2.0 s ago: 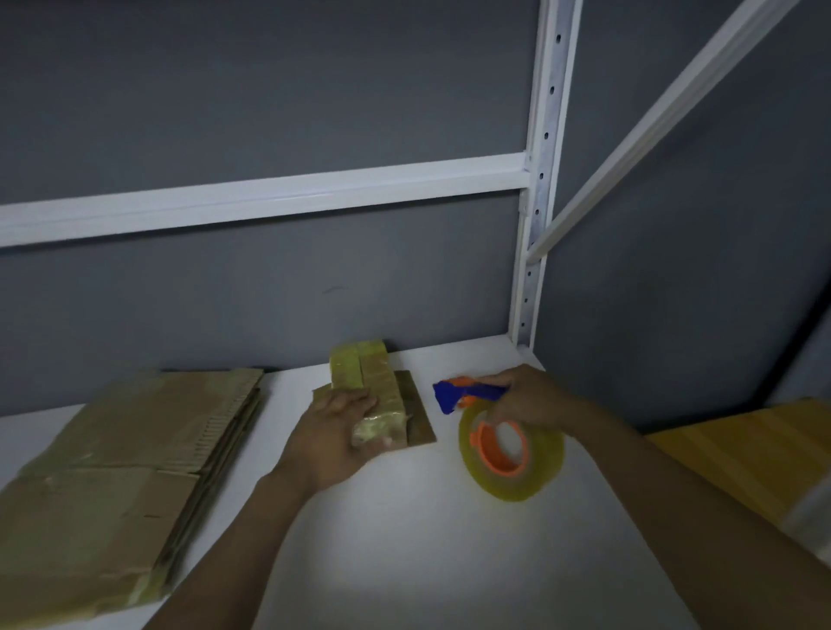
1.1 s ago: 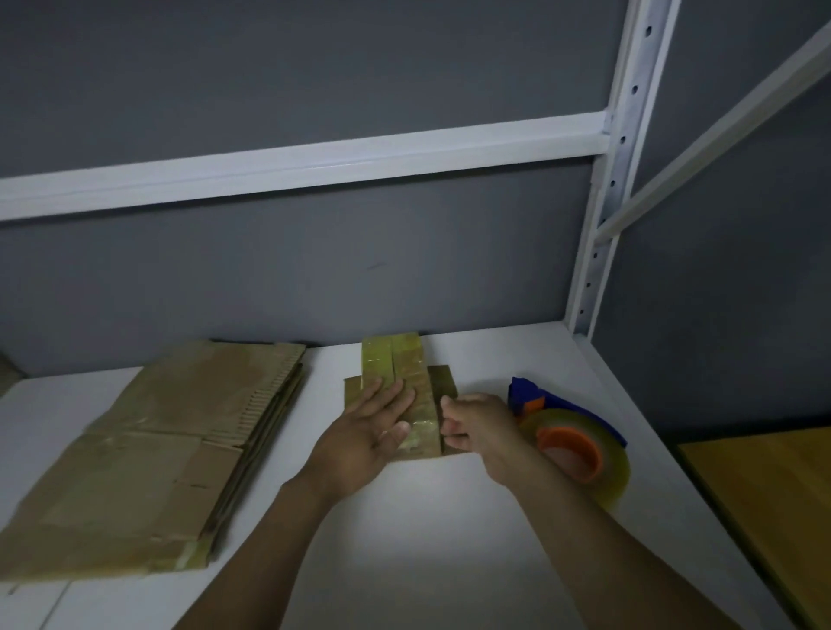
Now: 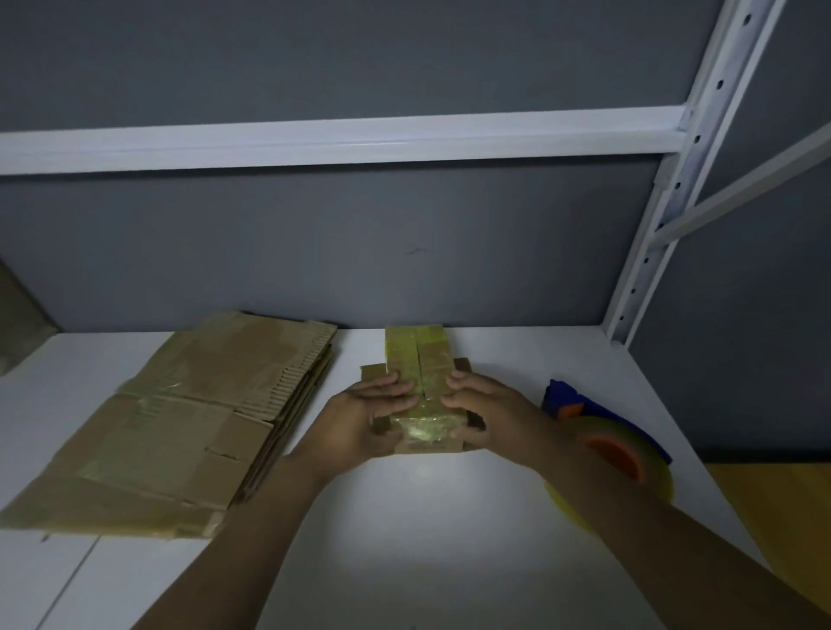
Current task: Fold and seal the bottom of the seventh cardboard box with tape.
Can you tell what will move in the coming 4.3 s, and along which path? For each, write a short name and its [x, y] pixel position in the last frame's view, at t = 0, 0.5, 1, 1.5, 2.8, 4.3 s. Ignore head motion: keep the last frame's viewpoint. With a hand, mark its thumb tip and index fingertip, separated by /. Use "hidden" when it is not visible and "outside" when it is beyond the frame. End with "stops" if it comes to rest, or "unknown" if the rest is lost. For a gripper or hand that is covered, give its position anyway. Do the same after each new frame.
small taped cardboard box: [421, 387] [419, 387] [419, 391] [430, 433] [427, 444] [431, 430]
left hand: [407, 436]/[413, 390] [429, 426]/[411, 405] [415, 429]/[414, 399] [420, 443]/[402, 388] [424, 455]/[362, 434] [398, 417]/[355, 357]
right hand: [452, 431]/[441, 393] [429, 417]/[443, 402] [444, 427]/[440, 397] [512, 434]/[479, 402] [479, 402]/[486, 447] [480, 407]/[493, 365]

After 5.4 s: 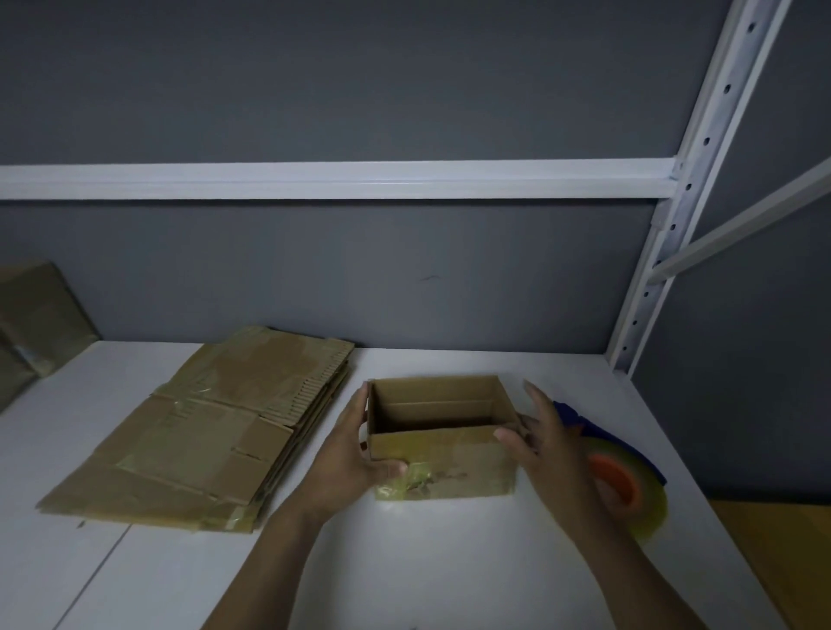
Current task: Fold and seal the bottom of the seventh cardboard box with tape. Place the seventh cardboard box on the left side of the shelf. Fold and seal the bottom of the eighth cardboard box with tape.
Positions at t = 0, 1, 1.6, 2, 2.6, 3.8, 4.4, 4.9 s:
small taped cardboard box: [440, 439] [249, 392] [25, 393] outside outside outside stops
medium cardboard box with white label: [231, 410] [231, 410] [231, 410] [231, 410] [231, 410] [294, 385] [318, 394] [356, 334]
left hand: [415, 472]/[374, 380] [162, 437]/[136, 374] outside outside outside outside [133, 460]/[160, 412] [165, 330]/[177, 283]
right hand: [496, 431]/[512, 389] [269, 408]/[285, 382] [24, 387]/[40, 373] outside outside [62, 465]/[102, 451] [165, 484]/[211, 426] [217, 328]/[236, 341]

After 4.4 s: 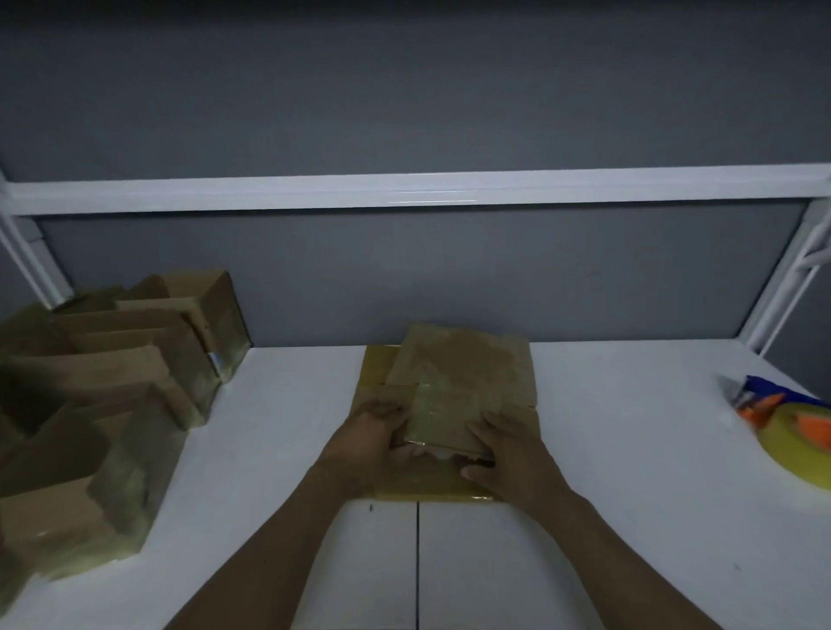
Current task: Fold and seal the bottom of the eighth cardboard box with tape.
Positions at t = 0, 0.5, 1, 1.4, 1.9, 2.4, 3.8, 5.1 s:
medium cardboard box with white label: [461, 390] [518, 319] [602, 287] [667, 329] [649, 370] [664, 357] [671, 373] [695, 383]
left hand: [423, 444]/[417, 401] [469, 320]/[455, 279] [593, 267]/[581, 272] [704, 293]/[696, 293] [662, 322]/[655, 329] [601, 314]/[587, 270] [637, 328]/[588, 282] [725, 362]/[643, 341]
right hand: [459, 463]/[470, 411] [564, 311]/[558, 324] [673, 254]/[687, 267] [725, 245]/[693, 257] [682, 320]/[664, 316] [707, 304]/[690, 292] [711, 343]/[703, 296] [735, 344]/[718, 328]

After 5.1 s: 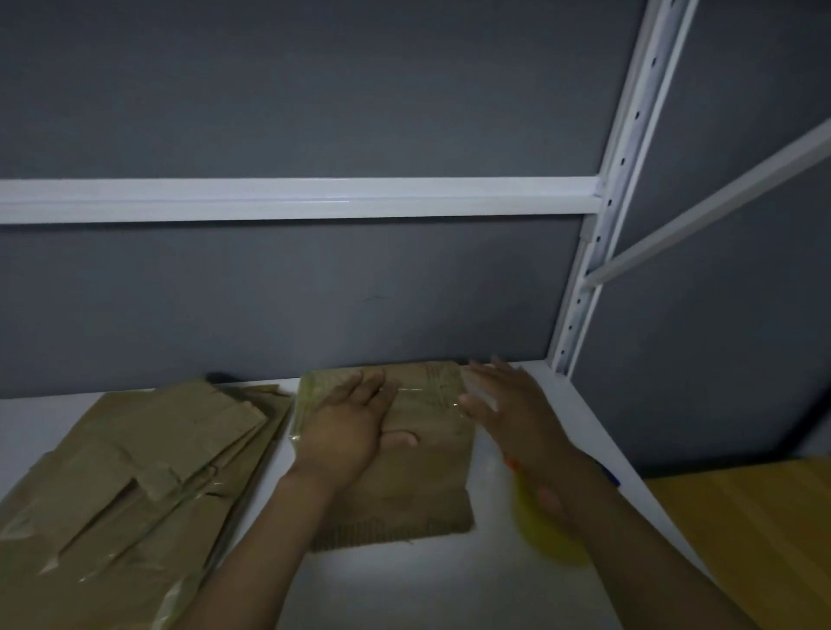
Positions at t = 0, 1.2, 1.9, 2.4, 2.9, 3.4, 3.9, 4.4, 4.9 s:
blue and orange tape dispenser: [556, 504] [435, 339] [411, 344] [390, 345] [441, 354] [415, 367] [416, 369] [436, 356] [469, 361]
medium cardboard box with white label: [390, 452] [385, 449] [379, 440] [379, 440] [379, 440] [379, 440] [384, 441] [399, 438] [365, 441]
left hand: [421, 425]/[390, 385] [408, 407]/[401, 388] [348, 314]/[352, 318] [315, 342]/[315, 347] [308, 360]/[308, 374] [308, 390]/[313, 411] [372, 441]/[320, 354] [372, 443]/[360, 347] [335, 456]/[340, 352]
right hand: [461, 393]/[461, 369] [456, 333]/[471, 301] [440, 347]/[422, 291] [424, 349]/[394, 291] [453, 343]/[413, 304] [429, 364]/[388, 349] [413, 366]/[379, 330] [416, 352]/[402, 332] [447, 363]/[429, 344]

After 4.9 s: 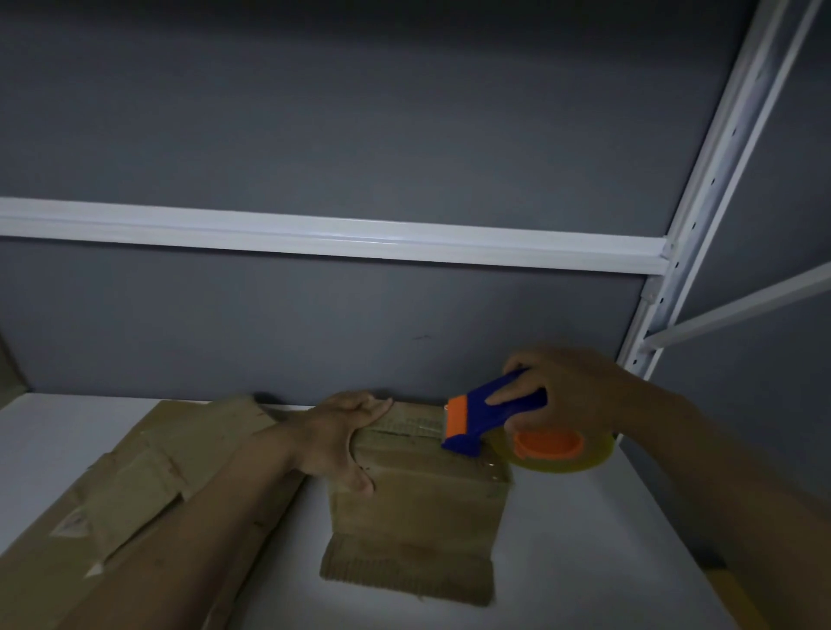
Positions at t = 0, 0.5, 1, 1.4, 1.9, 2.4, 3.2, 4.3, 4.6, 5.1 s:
blue and orange tape dispenser: [532, 426] [532, 430] [535, 438] [561, 454] [553, 486] [541, 518] [535, 517] [596, 581] [576, 583] [590, 580]
medium cardboard box with white label: [417, 496] [417, 492] [422, 490] [427, 493] [434, 486] [446, 477] [433, 477] [423, 514] [434, 513] [423, 500]
left hand: [378, 502]/[388, 391] [416, 499]/[416, 392] [459, 514]/[439, 402] [447, 495]/[434, 405] [476, 505]/[466, 416] [483, 512]/[474, 412] [448, 515]/[473, 411] [474, 514]/[461, 429] [468, 520]/[468, 427] [463, 516]/[469, 429]
right hand: [501, 420]/[482, 397] [507, 420]/[489, 395] [495, 428]/[481, 403] [535, 440]/[518, 412] [532, 466]/[519, 426] [532, 524]/[522, 463] [530, 535]/[527, 494] [595, 535]/[589, 521] [586, 508]/[581, 528] [476, 454]/[488, 445]

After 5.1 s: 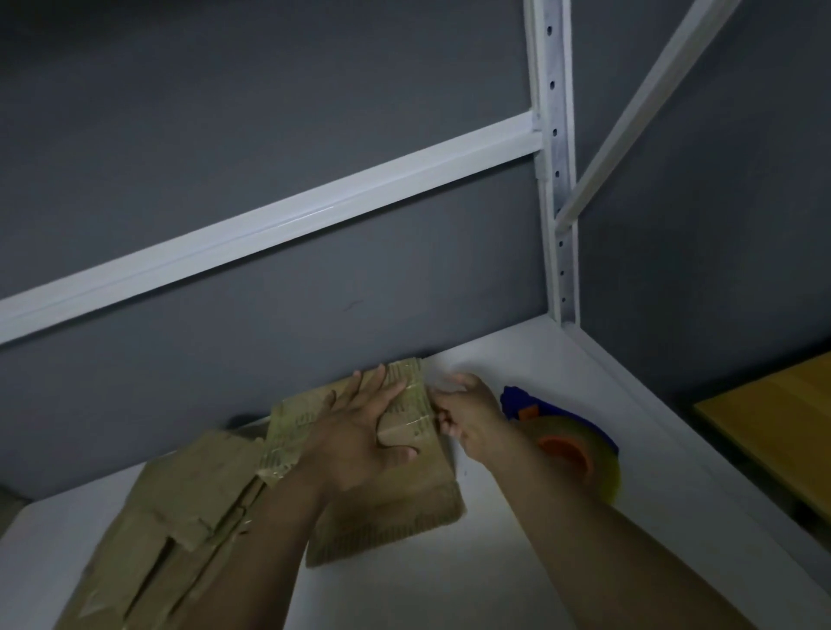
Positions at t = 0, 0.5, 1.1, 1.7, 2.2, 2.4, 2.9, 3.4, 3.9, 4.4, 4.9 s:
blue and orange tape dispenser: [564, 449] [564, 449] [564, 449] [564, 449] [544, 459] [498, 427] [482, 425] [472, 441] [495, 413] [495, 425] [459, 432]
medium cardboard box with white label: [367, 455] [364, 456] [351, 465] [377, 420] [376, 412] [371, 416] [371, 416] [371, 416] [371, 416] [371, 416] [349, 410]
left hand: [414, 453]/[403, 374] [413, 446]/[384, 363] [332, 479]/[323, 393] [385, 448]/[371, 395] [418, 438]/[391, 390] [483, 434]/[459, 395] [384, 373]/[420, 398] [380, 415]/[379, 425] [306, 414]/[288, 431] [332, 425]/[327, 453] [387, 475]/[346, 388]
right hand: [426, 392]/[440, 379] [421, 385]/[421, 388] [378, 414]/[389, 388] [474, 397]/[468, 353] [544, 438]/[546, 428] [502, 407]/[522, 382] [467, 442]/[456, 354] [457, 455]/[427, 377] [468, 418]/[431, 349] [471, 429]/[440, 370] [430, 436]/[402, 375]

